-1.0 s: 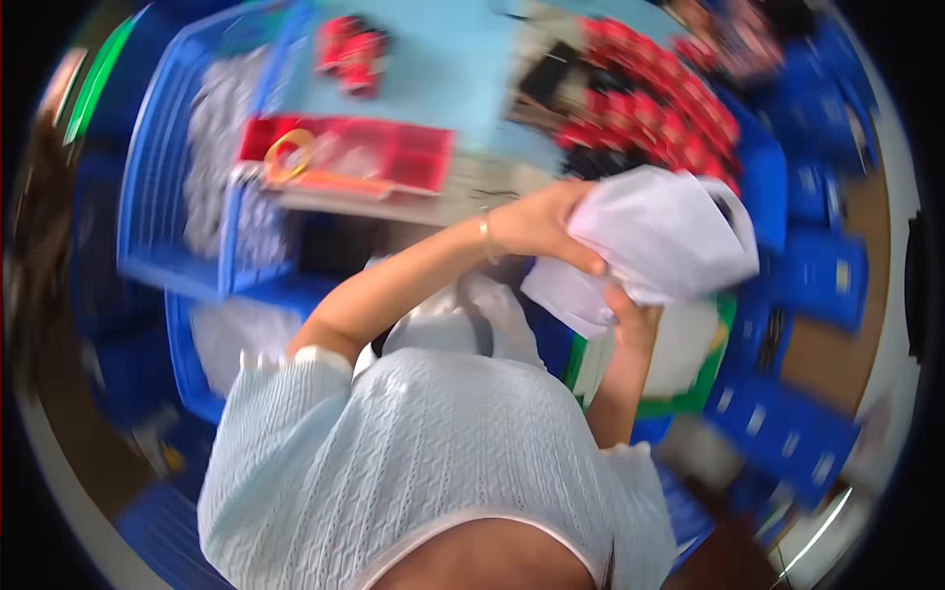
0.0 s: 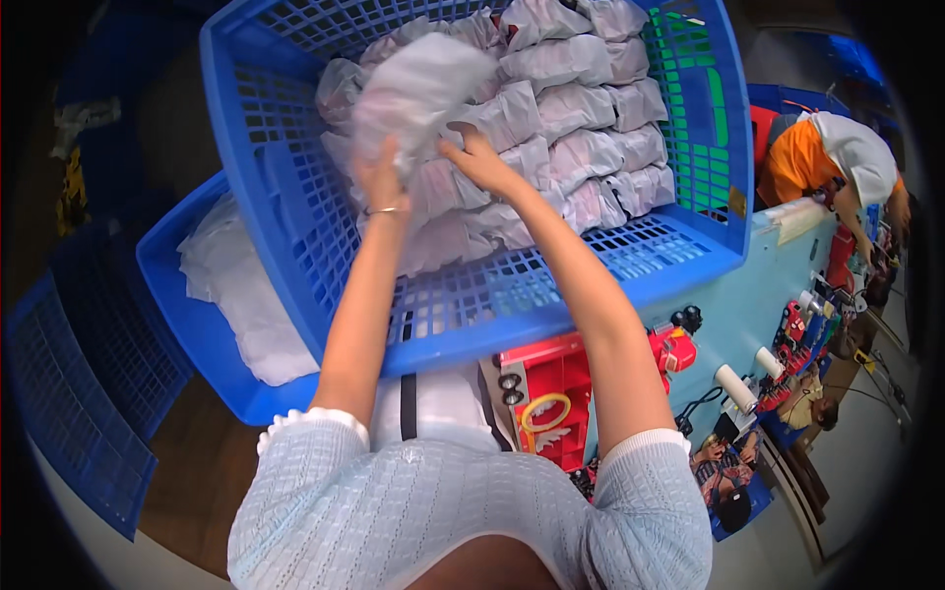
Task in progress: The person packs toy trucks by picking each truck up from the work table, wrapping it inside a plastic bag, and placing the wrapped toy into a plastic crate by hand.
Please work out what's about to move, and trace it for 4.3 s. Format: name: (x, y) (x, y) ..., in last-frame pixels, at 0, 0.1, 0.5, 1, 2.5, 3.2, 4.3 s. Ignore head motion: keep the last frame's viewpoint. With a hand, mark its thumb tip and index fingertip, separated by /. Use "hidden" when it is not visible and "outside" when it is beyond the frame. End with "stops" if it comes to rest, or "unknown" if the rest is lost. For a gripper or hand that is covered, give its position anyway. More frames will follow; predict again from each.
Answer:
toy truck wrapped in white bag: (413, 100) (373, 112) (421, 137) stops
red toy truck: hidden hidden hidden hidden (477, 512) (492, 538) (480, 496)
white translucent plastic bag: hidden hidden hidden hidden (489, 512) (486, 539) (475, 494)
left hand: (395, 143)/(370, 138) (361, 158)/(340, 155) (397, 167)/(374, 154) (378, 155)/(368, 150) (479, 515)/(486, 506) (498, 552)/(509, 555) (479, 512)/(481, 503)
right hand: (442, 150)/(463, 114) (449, 141)/(456, 111) (458, 118)/(453, 112) (514, 131)/(522, 96) (486, 522)/(485, 532) (465, 518)/(481, 522) (479, 501)/(478, 490)

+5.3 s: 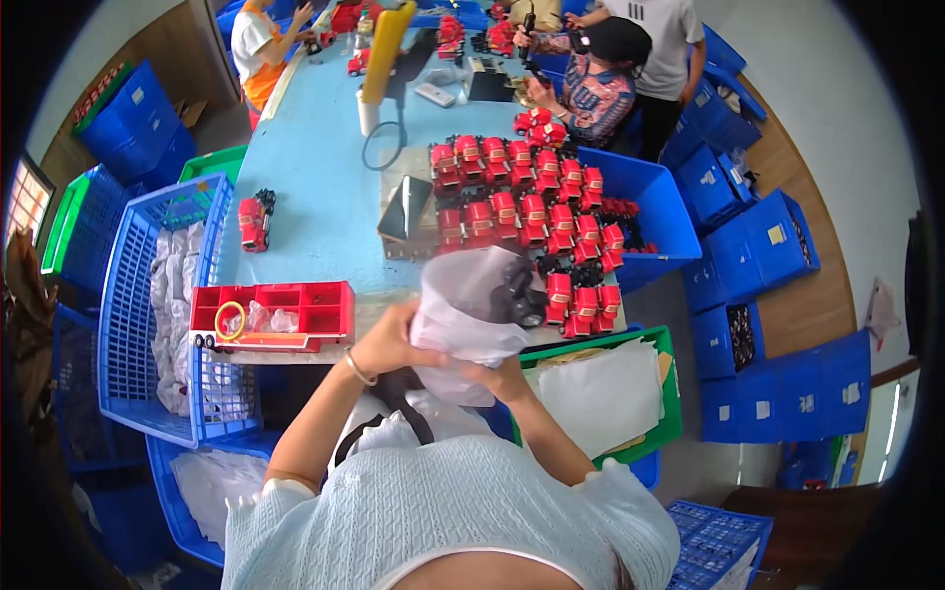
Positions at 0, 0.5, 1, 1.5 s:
red toy truck: (481, 305) (224, 278) (140, 287) (169, 333)
white translucent plastic bag: (468, 317) (228, 295) (144, 293) (170, 329)
left hand: (444, 367)/(447, 316) (193, 317)/(206, 278) (143, 316)/(147, 321) (197, 377)/(195, 395)
right hand: (461, 368)/(462, 330) (234, 322)/(239, 294) (141, 299)/(148, 284) (171, 325)/(166, 330)

